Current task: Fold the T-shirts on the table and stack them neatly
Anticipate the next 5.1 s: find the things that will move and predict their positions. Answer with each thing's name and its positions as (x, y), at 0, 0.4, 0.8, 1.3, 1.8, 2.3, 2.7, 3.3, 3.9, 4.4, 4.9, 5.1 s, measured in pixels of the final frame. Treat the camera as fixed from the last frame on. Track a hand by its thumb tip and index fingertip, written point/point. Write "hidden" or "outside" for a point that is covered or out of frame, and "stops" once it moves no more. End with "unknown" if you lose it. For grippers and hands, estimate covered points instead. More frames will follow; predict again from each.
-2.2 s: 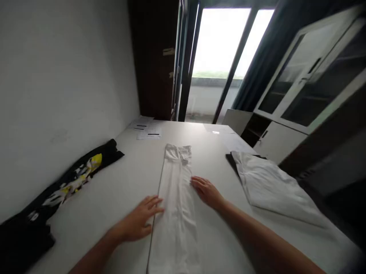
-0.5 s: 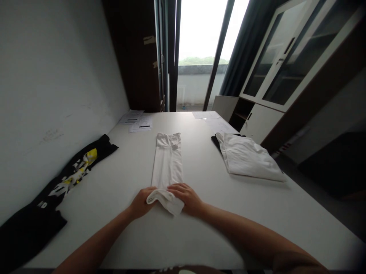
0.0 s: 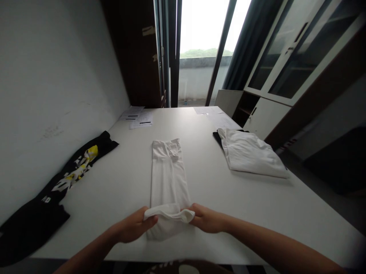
white T-shirt: (169, 192) (170, 196) (169, 179) (169, 175) (168, 173) (166, 171) (169, 165) (169, 165) (170, 163) stops
right hand: (183, 220)/(191, 227) (181, 184)/(176, 191) (173, 153)/(171, 157) (176, 150)/(177, 153) (175, 151)/(173, 148) (169, 156)/(171, 148) (171, 151)/(173, 145) (176, 150)/(176, 144) (171, 157)/(170, 150) (176, 152)/(176, 146) (177, 152)/(176, 145) (178, 150)/(177, 146)

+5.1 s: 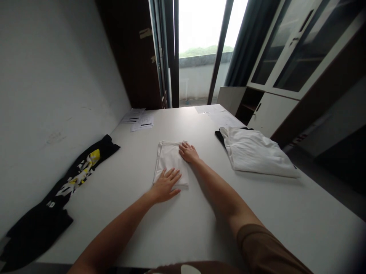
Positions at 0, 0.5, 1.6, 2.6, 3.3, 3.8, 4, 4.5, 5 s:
left hand: (180, 191)/(183, 176) (188, 205)/(194, 186) (184, 191)/(186, 177) (168, 172)/(166, 162) (165, 170)/(162, 160) (164, 169)/(160, 159) (170, 173)/(168, 160) stops

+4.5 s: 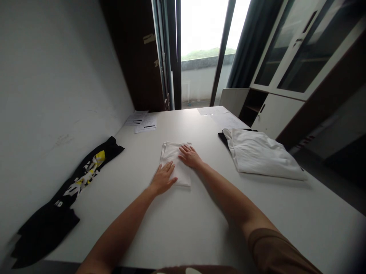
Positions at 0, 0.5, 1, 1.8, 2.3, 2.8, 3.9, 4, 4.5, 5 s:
white T-shirt: (176, 164) (176, 165) (176, 165) (174, 165) (176, 164) (176, 163) (173, 163) (174, 162) (173, 177) (175, 176)
left hand: (176, 177)/(175, 165) (175, 176)/(173, 164) (178, 180)/(177, 166) (188, 198)/(193, 182) (178, 179)/(181, 170) (174, 160)/(176, 153) (164, 154)/(165, 149) (165, 155)/(167, 151) (178, 168)/(182, 162) (178, 167)/(182, 162)
right hand: (179, 156)/(180, 149) (180, 156)/(180, 149) (179, 156)/(180, 149) (180, 157)/(179, 150) (183, 154)/(182, 150) (179, 178)/(179, 163) (175, 189)/(170, 174) (176, 183)/(172, 175) (183, 195)/(181, 196) (170, 207)/(161, 194)

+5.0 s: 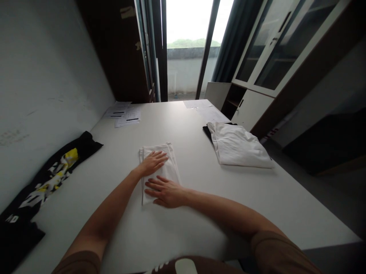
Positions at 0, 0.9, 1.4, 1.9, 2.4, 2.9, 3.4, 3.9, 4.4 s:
left hand: (163, 162)/(168, 157) (153, 156)/(155, 149) (160, 160)/(162, 152) (153, 155)/(152, 148) (158, 159)/(159, 150) (159, 159)/(159, 151) (162, 159)/(165, 153) (160, 160)/(159, 150) (158, 159)/(159, 150)
right hand: (154, 205)/(145, 194) (157, 216)/(145, 197) (159, 212)/(147, 196) (166, 174)/(162, 163) (167, 167)/(165, 156) (169, 168)/(167, 158) (173, 165)/(170, 156) (171, 166)/(167, 157) (169, 164)/(166, 155)

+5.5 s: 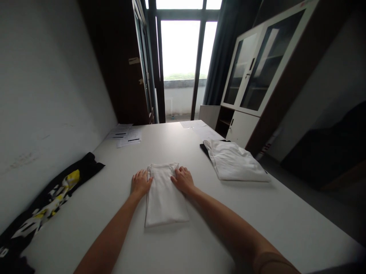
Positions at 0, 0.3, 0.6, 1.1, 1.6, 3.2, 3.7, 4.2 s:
white T-shirt: (165, 194) (165, 195) (165, 195) (169, 192) (170, 194) (228, 161) (226, 160) (224, 160)
left hand: (151, 177)/(148, 172) (153, 178)/(153, 173) (156, 178)/(156, 168) (159, 175)/(165, 170) (159, 175)/(163, 171) (164, 175)/(167, 177) (164, 176)/(166, 178) (139, 173)/(141, 173)
right hand: (171, 178)/(174, 173) (167, 179)/(167, 168) (168, 180)/(165, 169) (169, 171)/(167, 167) (168, 173)/(167, 173) (230, 155)/(231, 152) unknown

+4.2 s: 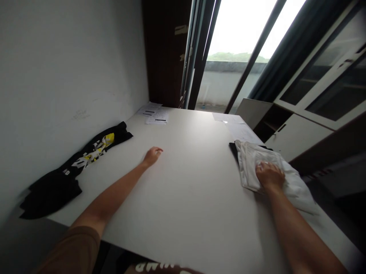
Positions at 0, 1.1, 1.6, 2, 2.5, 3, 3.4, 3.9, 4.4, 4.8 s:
white T-shirt: (262, 167) (282, 173) stops
black T-shirt with yellow and white print: (91, 156) (154, 164) (175, 168) (170, 168) (186, 178) (193, 182) (194, 186) (194, 184) (185, 182) (185, 181)
left hand: (163, 151)/(164, 151) (170, 162)/(170, 160) (169, 162)/(173, 160) (161, 161)/(159, 158) (184, 178)/(181, 176) (191, 192)/(194, 186) (198, 204)/(203, 201) (183, 173)/(184, 173) (165, 153)/(171, 154) (168, 159)/(171, 157)
right hand: (262, 166)/(259, 164) (198, 153)/(197, 154) (186, 154)/(184, 149) (180, 159)/(182, 158) (184, 155)/(189, 153) (182, 156)/(186, 156) (185, 160)/(185, 159) (187, 151)/(186, 154) (183, 156)/(179, 157) (188, 155)/(184, 154)

